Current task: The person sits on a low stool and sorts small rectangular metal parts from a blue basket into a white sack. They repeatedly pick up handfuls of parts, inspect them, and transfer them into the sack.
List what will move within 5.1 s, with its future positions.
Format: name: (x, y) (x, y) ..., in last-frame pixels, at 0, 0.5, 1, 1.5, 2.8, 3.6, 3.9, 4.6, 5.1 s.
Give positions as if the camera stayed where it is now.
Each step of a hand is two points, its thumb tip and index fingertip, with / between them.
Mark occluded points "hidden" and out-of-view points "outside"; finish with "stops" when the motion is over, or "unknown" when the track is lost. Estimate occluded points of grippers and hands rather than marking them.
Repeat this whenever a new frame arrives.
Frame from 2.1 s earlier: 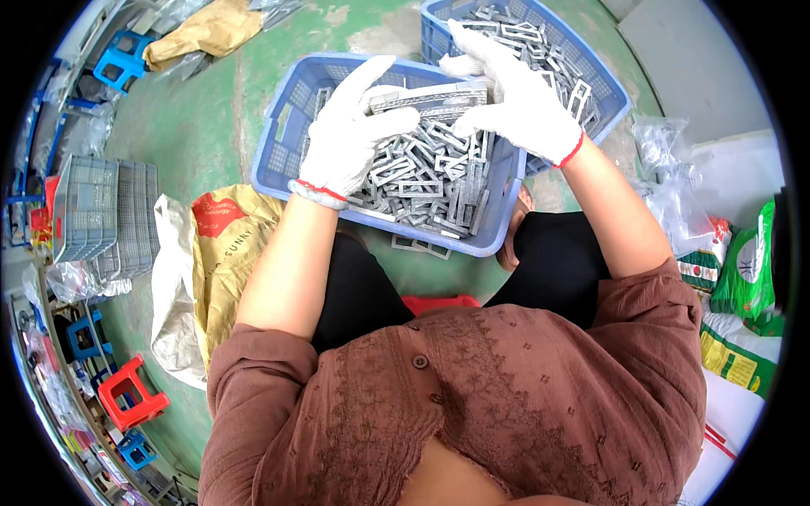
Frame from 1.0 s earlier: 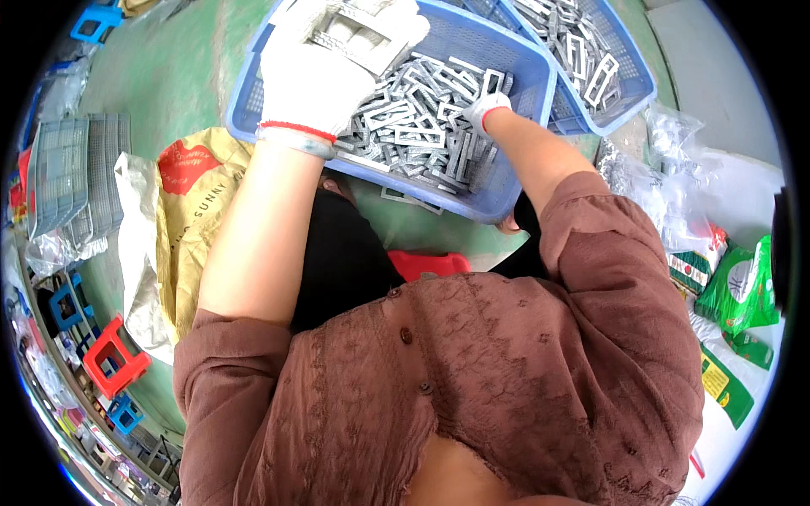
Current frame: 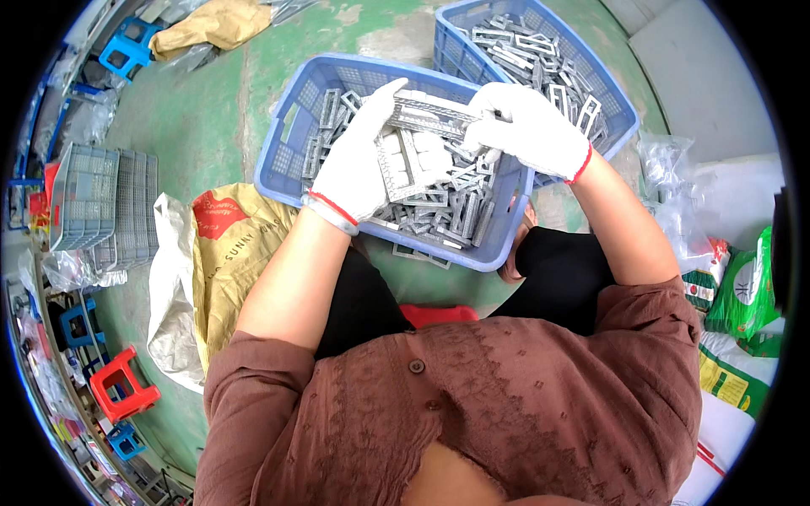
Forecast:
stack of rectangular metal frames: (397, 162) (395, 147) (391, 132) (378, 115) (369, 133) (376, 149) (395, 161) (384, 149) (375, 145)
rectangular metal frame: (433, 116) (433, 112) (422, 101) (397, 105) hidden hidden hidden hidden hidden
rectangular metal frame: hidden hidden hidden hidden hidden (445, 100) (447, 119) stops
left hand: (383, 94)/(409, 87) (373, 89)/(407, 87) (340, 74)/(400, 74) (346, 79)/(369, 64) (355, 84)/(378, 77) (369, 98)/(390, 95) (372, 102)/(406, 97) (387, 107)/(410, 93) (389, 117)/(395, 79)
right hand: (473, 130)/(473, 132) (470, 156)/(455, 121) (457, 137)/(455, 54) (414, 149)/(416, 53) (474, 197)/(474, 197) (489, 111)/(485, 114) (488, 150)/(476, 103) (473, 148)/(483, 56) (466, 151)/(482, 50)

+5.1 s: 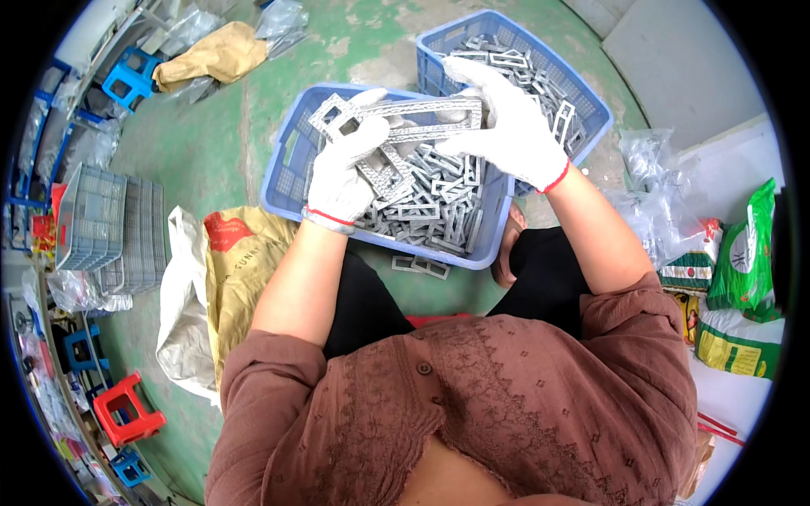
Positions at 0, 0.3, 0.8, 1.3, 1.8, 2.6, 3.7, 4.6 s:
stack of rectangular metal frames: (367, 152) (366, 153) (363, 150) (367, 153) (375, 161) (377, 163) (376, 152) (145, 250)
rectangular metal frame: (424, 120) (430, 118) (429, 118) (433, 115) (431, 112) (426, 139) (443, 110) hidden
left hand: (377, 126)/(381, 97) (380, 128)/(379, 97) (382, 130)/(377, 96) (385, 132)/(383, 99) (348, 118)/(386, 109) (355, 108)/(384, 104) (343, 108)/(371, 105) (149, 215)/(162, 196)
right hand: (443, 149)/(449, 66) (451, 145)/(448, 66) (448, 140)/(445, 73) (458, 129)/(444, 91) (450, 129)/(454, 61) (473, 126)/(440, 55) (479, 108)/(455, 77) (472, 162)/(453, 133)

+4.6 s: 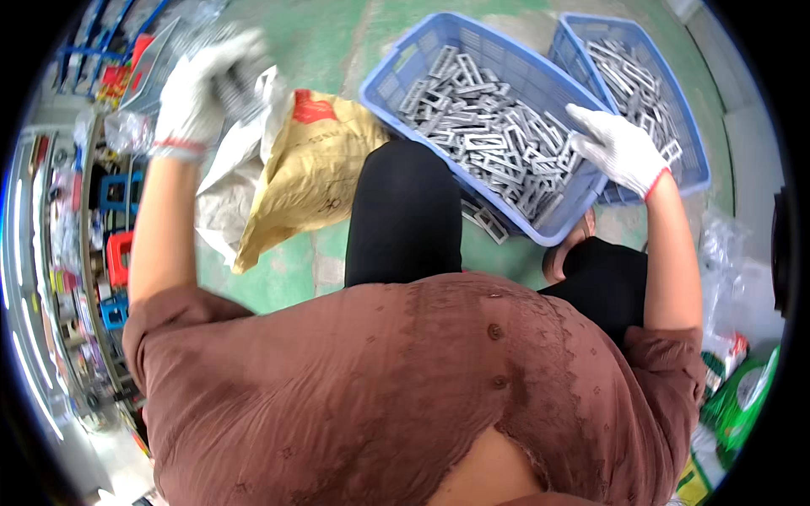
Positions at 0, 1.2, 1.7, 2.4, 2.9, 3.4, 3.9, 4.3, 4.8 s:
stack of rectangular metal frames: hidden hidden hidden (551, 96) (551, 103) (557, 139) (561, 134) (571, 128) (598, 114)
left hand: (251, 52)/(271, 41) (447, 76)/(423, 73) (448, 82)/(430, 80) (534, 104)/(535, 70) (528, 102)/(534, 87) (538, 123)/(562, 110) (432, 124)/(437, 101) (445, 98)/(431, 86) (518, 80)/(526, 66)
right hand: (581, 140)/(572, 107) (548, 160)/(540, 147) (525, 157)/(515, 151) (580, 109)/(572, 105) (577, 118)/(570, 103) (552, 159)/(556, 146) (552, 152)/(560, 156) (561, 144)/(554, 141) (586, 113)/(569, 112)

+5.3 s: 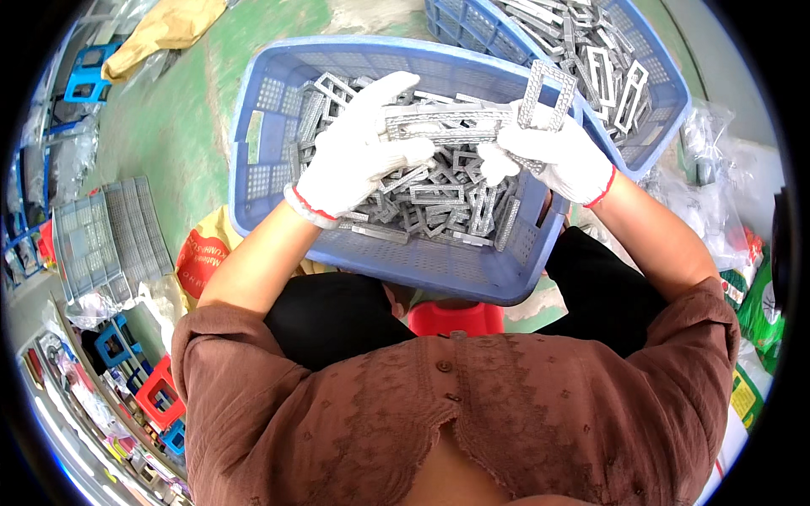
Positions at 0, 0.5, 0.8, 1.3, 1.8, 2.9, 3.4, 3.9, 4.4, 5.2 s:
stack of rectangular metal frames: (542, 111) (537, 113) (537, 113) (536, 117) (623, 117) (617, 295) (602, 258) (683, 339) (545, 212) (514, 150)
rectangular metal frame: (445, 124) (446, 134) (449, 131) (451, 137) (509, 114) (601, 291) (585, 252) hidden hidden hidden
left hand: (423, 150)/(413, 86) (423, 151)/(423, 120) (418, 151)/(423, 122) (416, 151)/(427, 122) (475, 149)/(478, 110) (540, 261)/(527, 223) (508, 258)/(493, 223) (501, 239)/(493, 203) (297, 171)/(281, 155) (296, 137)/(289, 135)
right hand: (510, 135)/(484, 127) (504, 142)/(477, 127) (506, 145)/(477, 126) (505, 148)/(479, 127) (571, 148)/(547, 130) (602, 299)/(611, 288) (594, 263)/(602, 252) (690, 349)/(694, 303) (582, 283)/(561, 208) (529, 191)/(511, 158)

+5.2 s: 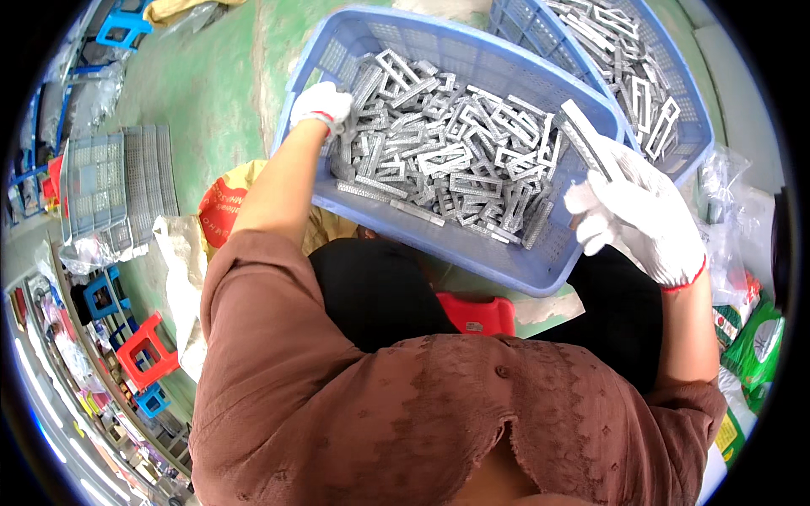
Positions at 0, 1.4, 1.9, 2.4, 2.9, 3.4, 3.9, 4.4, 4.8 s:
stack of rectangular metal frames: (590, 144) (636, 116) (631, 117) (593, 167) (591, 154) (595, 159) (591, 158) (612, 144) (640, 132)
rectangular metal frame: hidden (562, 131) (563, 138) (557, 164) (559, 161) hidden hidden hidden hidden
rectangular metal frame: hidden hidden hidden hidden hidden hidden hidden (513, 112) (586, 129)
left hand: (348, 104)/(339, 102) (552, 155)/(564, 71) (551, 163)/(558, 58) (544, 177)/(573, 110) (533, 154)/(546, 121) (406, 104)/(401, 82) (364, 129)/(365, 122) (469, 93)/(483, 78) (571, 136)/(564, 99)
right hand: (603, 177)/(581, 153) (612, 171)/(610, 96) (609, 183)/(607, 103) (588, 223)/(565, 150) (580, 235)/(565, 141) (610, 176)/(587, 148) (610, 186)/(586, 146) (615, 178)/(586, 127) (658, 170)/(625, 127)

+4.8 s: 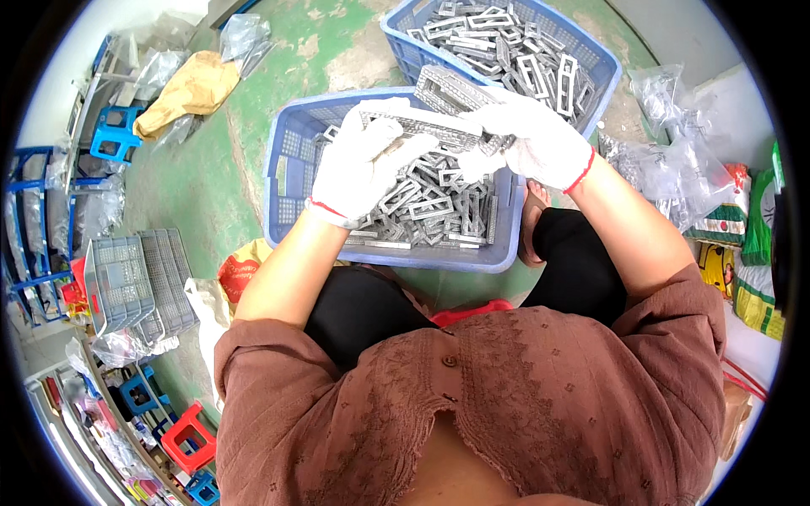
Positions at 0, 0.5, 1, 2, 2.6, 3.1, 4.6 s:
stack of rectangular metal frames: (461, 100) (478, 78) (475, 74) (397, 143) (374, 176) (389, 185) (404, 201)
left hand: (410, 132)/(405, 113) (403, 138)/(398, 113) (412, 148)/(365, 86) (408, 138)/(392, 89) (431, 212)/(367, 113) (450, 214)/(375, 129) (423, 200)/(403, 143)
right hand: (484, 114)/(455, 104) (490, 102)/(459, 73) (476, 111)/(459, 55) (439, 175)/(410, 125) (425, 206)/(388, 176) (428, 246)/(390, 221) (435, 274)/(430, 129)

